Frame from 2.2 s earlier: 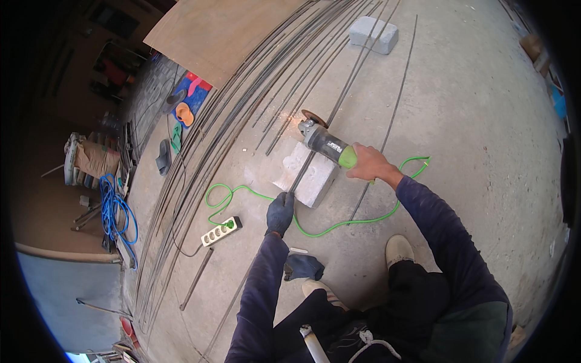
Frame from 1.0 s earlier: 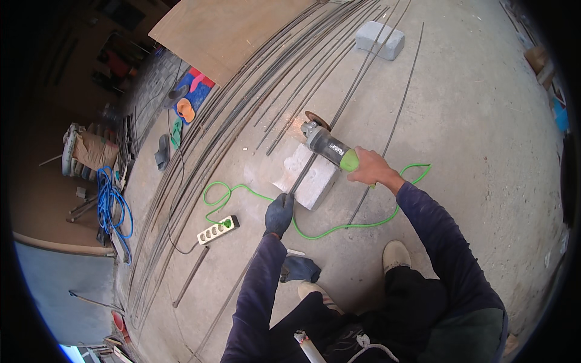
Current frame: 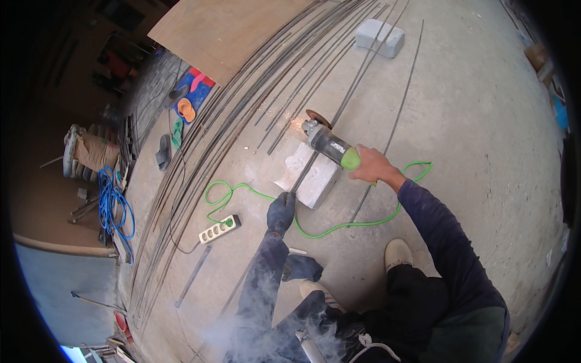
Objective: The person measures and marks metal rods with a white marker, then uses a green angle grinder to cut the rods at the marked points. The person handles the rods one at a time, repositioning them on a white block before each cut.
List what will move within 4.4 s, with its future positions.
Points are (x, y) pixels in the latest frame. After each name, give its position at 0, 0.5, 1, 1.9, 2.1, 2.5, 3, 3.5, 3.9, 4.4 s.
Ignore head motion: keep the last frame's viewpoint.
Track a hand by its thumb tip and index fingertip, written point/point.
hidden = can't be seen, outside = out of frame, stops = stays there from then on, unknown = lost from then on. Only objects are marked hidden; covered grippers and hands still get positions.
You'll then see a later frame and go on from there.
green angle grinder: (332, 144) (333, 144) (332, 145) (331, 145) (332, 145) (331, 145) (331, 144) (332, 142) (414, 124) (452, 138)
left hand: (292, 193)/(290, 198) (293, 193)/(291, 197) (293, 193)/(291, 197) (293, 194)/(290, 197) (293, 194)/(290, 197) (292, 194)/(289, 197) (291, 194)/(290, 197) (290, 194)/(291, 201) (282, 176)/(277, 184) (325, 96)/(315, 92)

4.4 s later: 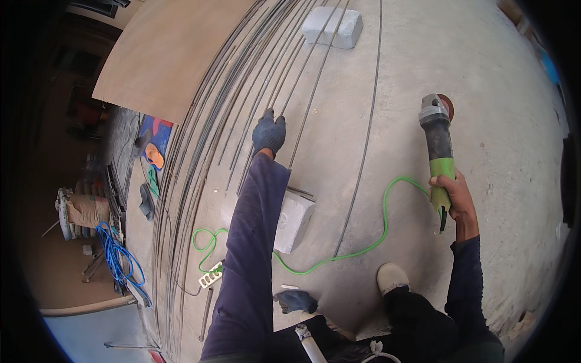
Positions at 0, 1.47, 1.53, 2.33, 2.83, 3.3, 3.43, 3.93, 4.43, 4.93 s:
green angle grinder: (438, 145) (375, 149) (366, 151) (359, 165) (374, 155) (381, 157) (374, 161) (319, 173) (296, 187) (296, 189)
long thin metal rod: hidden (272, 237) (270, 236) (274, 234) (280, 225) (313, 239) (302, 237) (296, 253) stops
long thin metal rod: (293, 157) (281, 204) (280, 203) (279, 212) (279, 214) (277, 218) (277, 218) (280, 209) stops
short metal rod piece: (306, 60) (263, 121) stops
left hand: (281, 118)/(270, 114) (273, 248)/(264, 243) (271, 248)/(264, 243) (275, 251)/(269, 239) (282, 242)/(279, 234) (308, 255)/(309, 246) (306, 254)/(305, 247) (272, 237)/(270, 240) (271, 237)/(272, 242) (270, 237)/(271, 244)
right hand: (436, 179)/(436, 172) (383, 192)/(382, 175) (376, 195)/(375, 177) (372, 201)/(370, 188) (385, 187)/(388, 178) (389, 192)/(390, 182) (385, 198)/(385, 184) (345, 213)/(346, 190) (325, 218)/(328, 192) (327, 218)/(329, 194)

